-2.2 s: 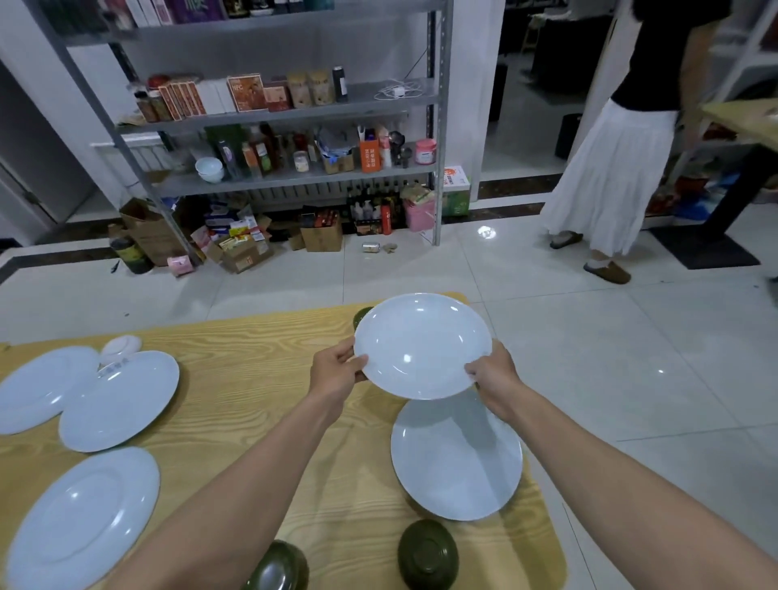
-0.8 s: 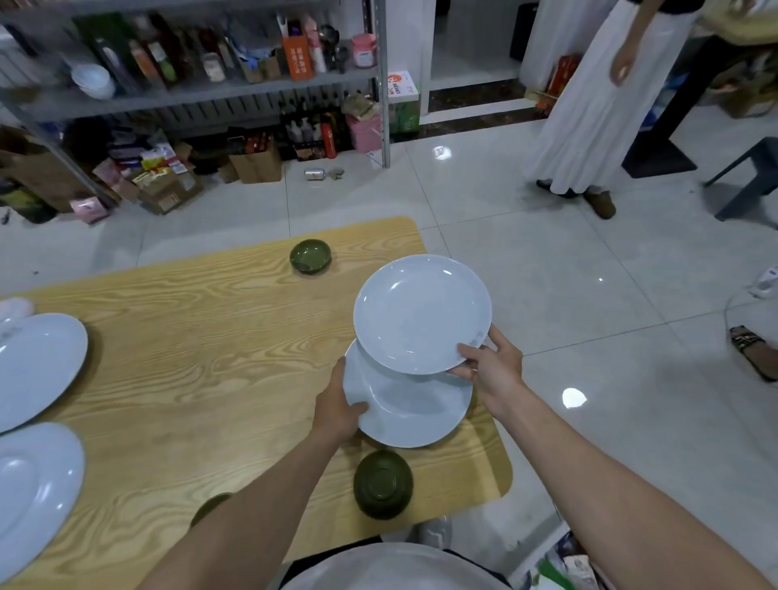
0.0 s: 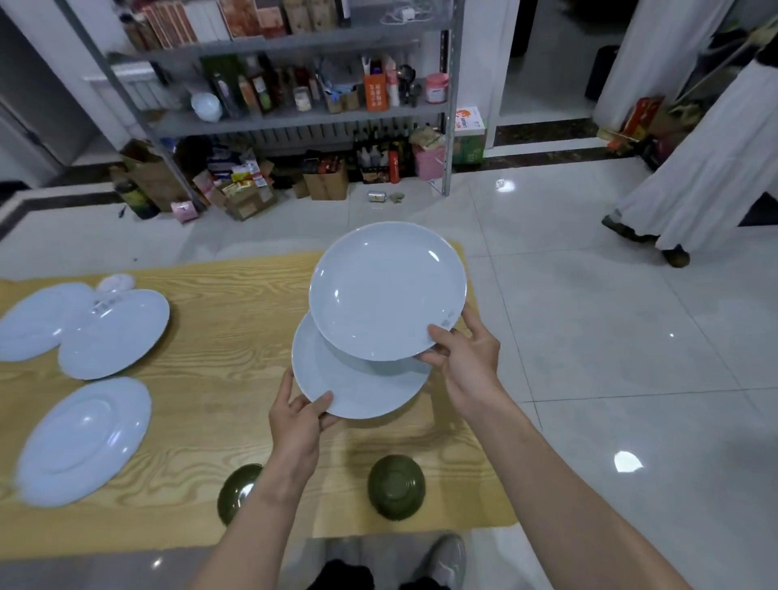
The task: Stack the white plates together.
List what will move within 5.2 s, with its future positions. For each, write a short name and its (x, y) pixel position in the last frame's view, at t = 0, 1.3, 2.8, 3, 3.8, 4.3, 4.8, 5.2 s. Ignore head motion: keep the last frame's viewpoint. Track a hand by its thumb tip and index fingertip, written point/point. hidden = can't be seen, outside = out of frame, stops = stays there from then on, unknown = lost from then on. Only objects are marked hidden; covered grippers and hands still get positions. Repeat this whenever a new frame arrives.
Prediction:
large white plate: (388, 291) outside outside outside outside outside outside outside
large white plate: (360, 365) outside outside outside outside outside outside outside
left hand: (335, 397)/(294, 368) outside outside outside outside outside stops
right hand: (425, 331)/(448, 298) outside outside outside outside outside outside outside

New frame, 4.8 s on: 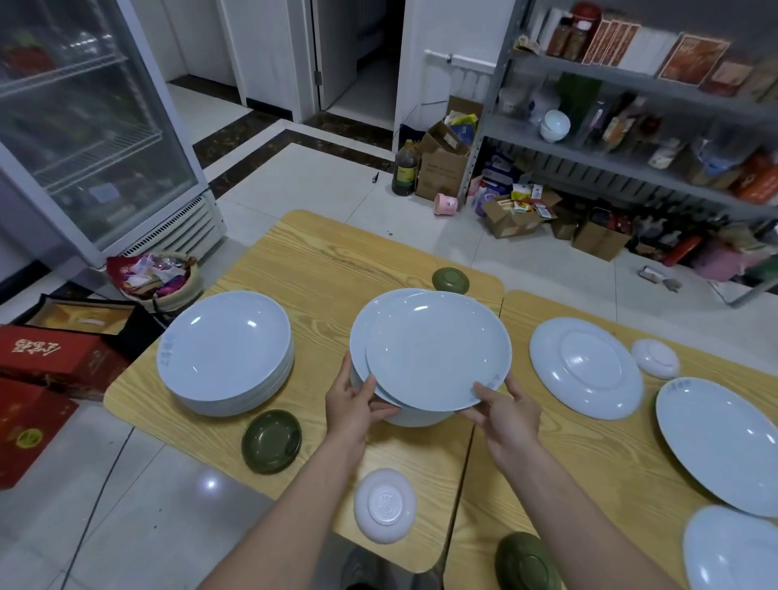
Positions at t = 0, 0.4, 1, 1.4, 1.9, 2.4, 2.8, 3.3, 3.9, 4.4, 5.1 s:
large white plate: (438, 350) (430, 350) (422, 345) stops
large white plate: (586, 367) (586, 367) (586, 367) (586, 367) (586, 367) (586, 367) (586, 367) (586, 367) (584, 364) (576, 362) (596, 324)
left hand: (376, 377)/(352, 349) (374, 377)/(352, 349) (365, 375)/(350, 349) (366, 374)/(363, 346) (587, 480)/(580, 423) (713, 527)/(692, 456) (671, 432)/(655, 382) (622, 381)/(604, 345) (570, 361)/(533, 346) (561, 358)/(527, 350) (575, 325)/(547, 301)
right hand: (470, 387)/(494, 369) (467, 387)/(481, 365) (456, 383)/(472, 363) (467, 384)/(475, 372) (636, 495)/(654, 433) (765, 548)/outside (703, 446)/(720, 391) (659, 389)/(664, 357) (617, 365)/(633, 366) (599, 349)/(622, 367) (653, 308)/(651, 327)

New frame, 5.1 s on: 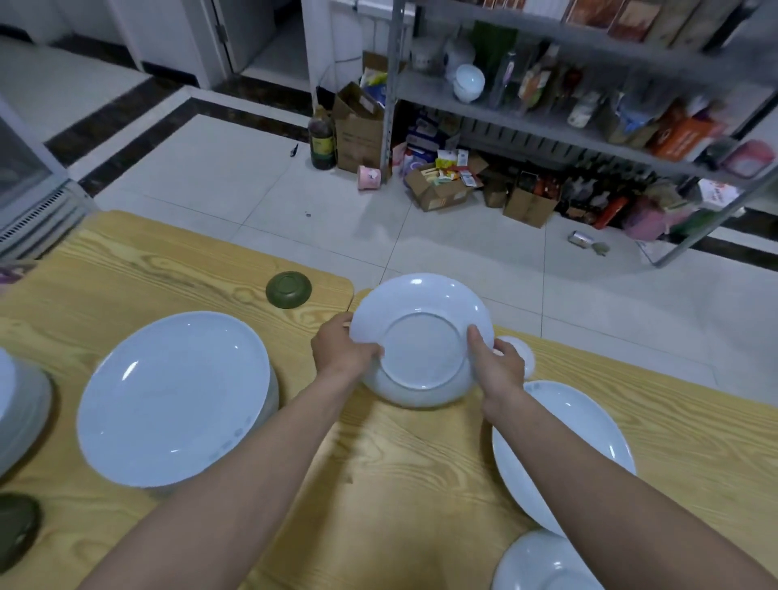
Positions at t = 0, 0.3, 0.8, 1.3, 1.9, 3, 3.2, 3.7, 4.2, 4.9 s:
large white plate: (421, 339) (451, 344) (529, 458) (742, 587) (741, 516) outside outside outside outside (229, 442)
large white plate: (568, 453) (568, 453) (568, 453) (568, 453) (555, 455) (551, 452) (541, 488) (414, 568) outside (152, 444)
left hand: (386, 348)/(363, 318) (391, 322)/(390, 308) (433, 461)/(420, 414) (534, 578)/(515, 517) (541, 518)/(521, 482) (558, 549)/(495, 479) outside/(474, 547) outside outside (72, 568)/(23, 516)
right hand: (472, 321)/(484, 337) (525, 344)/(512, 352) (593, 532)/(592, 499) outside outside outside outside outside outside (252, 550)/(306, 480)

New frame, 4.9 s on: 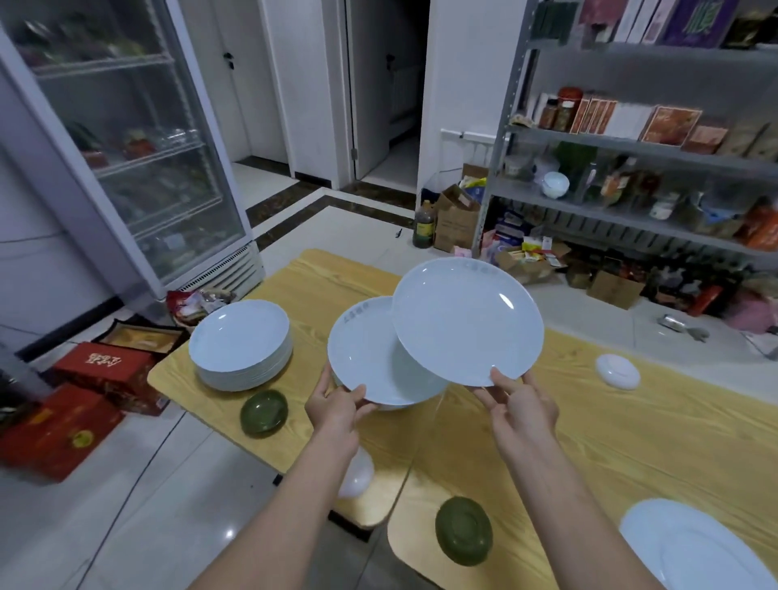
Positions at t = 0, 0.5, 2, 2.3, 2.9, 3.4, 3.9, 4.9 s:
large white plate: (468, 321) (449, 315) (389, 336) stops
large white plate: (387, 352) (376, 337) (375, 335) (374, 335) hidden hidden hidden hidden
large white plate: (698, 553) (698, 553) (698, 553) (698, 553) (698, 553) (698, 553) (698, 553) outside
left hand: (367, 388)/(333, 366) (358, 371)/(332, 352) (345, 365)/(334, 335) (345, 365)/(331, 336) (341, 367)/(333, 332) (366, 346)/(365, 332) (587, 509)/(581, 447) (688, 573)/(634, 523)
right hand: (484, 373)/(502, 359) (459, 356)/(479, 346) (403, 366)/(423, 359) (405, 368)/(424, 359) (400, 369)/(430, 363) (416, 368)/(428, 366) (641, 550)/(684, 495) outside

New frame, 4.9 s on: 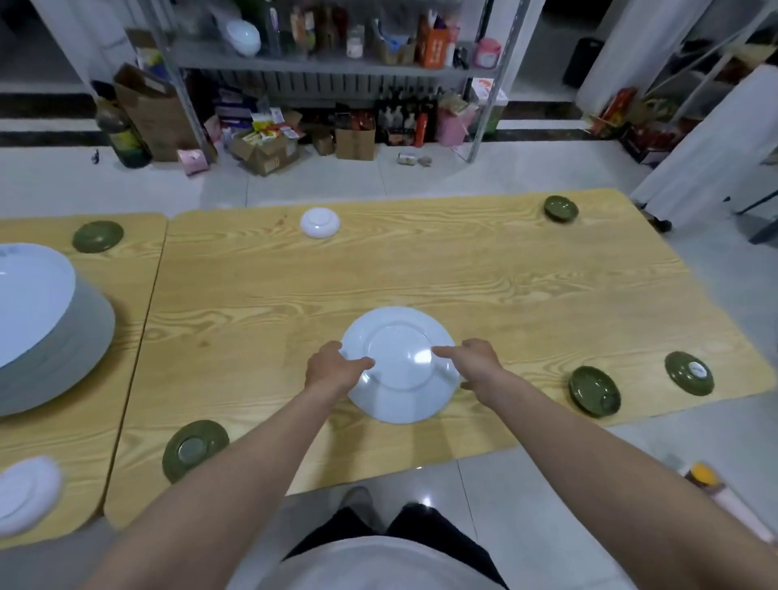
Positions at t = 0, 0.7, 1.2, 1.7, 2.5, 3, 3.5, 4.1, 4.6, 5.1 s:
large white plate: (400, 364) (393, 366) (393, 362) (391, 291) (399, 282) (380, 283) (284, 298) (92, 336) (15, 306) (10, 309)
left hand: (373, 361)/(342, 347) (378, 358)/(345, 363) (378, 361)/(347, 366) (356, 289)/(347, 289) (347, 311)/(369, 274) (342, 289)/(320, 260) (224, 323)/(182, 289) outside outside outside
right hand: (431, 351)/(457, 349) (423, 345)/(447, 355) (426, 351)/(446, 353) (446, 267)/(454, 282) (455, 294)/(457, 273) (433, 298)/(440, 275) (341, 317)/(350, 289) (130, 372)/(162, 331) (43, 326)/(71, 290) (30, 329)/(69, 297)

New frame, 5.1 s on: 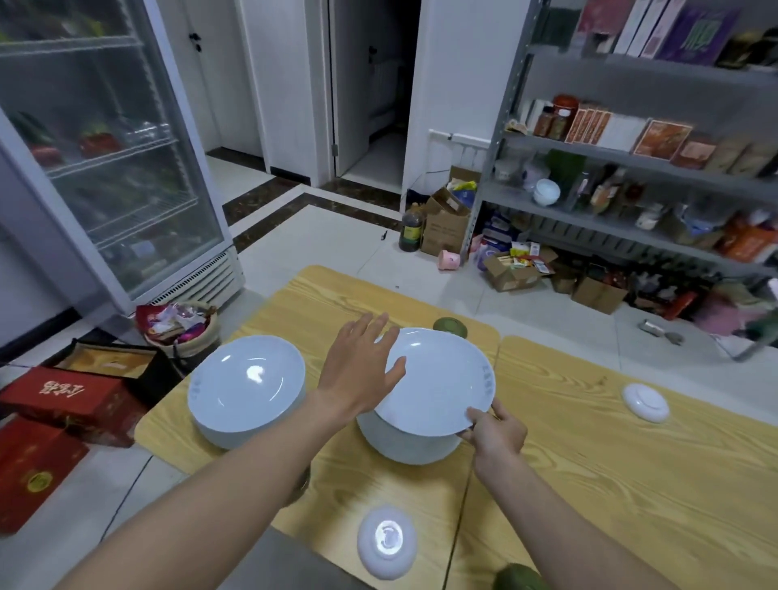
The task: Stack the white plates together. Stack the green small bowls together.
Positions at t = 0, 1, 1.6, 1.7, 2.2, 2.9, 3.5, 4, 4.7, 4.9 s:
small green bowl: (450, 327) (450, 327) (450, 327) (450, 327) (450, 327) (450, 328) (458, 321) (457, 339) (512, 335) (540, 363)
left hand: (402, 353)/(393, 323) (420, 346)/(421, 317) (468, 320)/(462, 292) (468, 313)/(464, 288) (457, 298)/(453, 285) (448, 321)/(437, 320) (442, 326)/(444, 313) (440, 334)/(446, 330) (484, 310)/(486, 290) (512, 334)/(513, 308)
right hand: (464, 416)/(483, 397) (467, 376)/(481, 351) (487, 328)/(504, 291) (487, 323)/(504, 288) (472, 318)/(489, 293) (456, 323)/(466, 331) (456, 330)/(474, 325) (465, 347)/(473, 342) (522, 347)/(525, 341) (554, 378)/(558, 372)

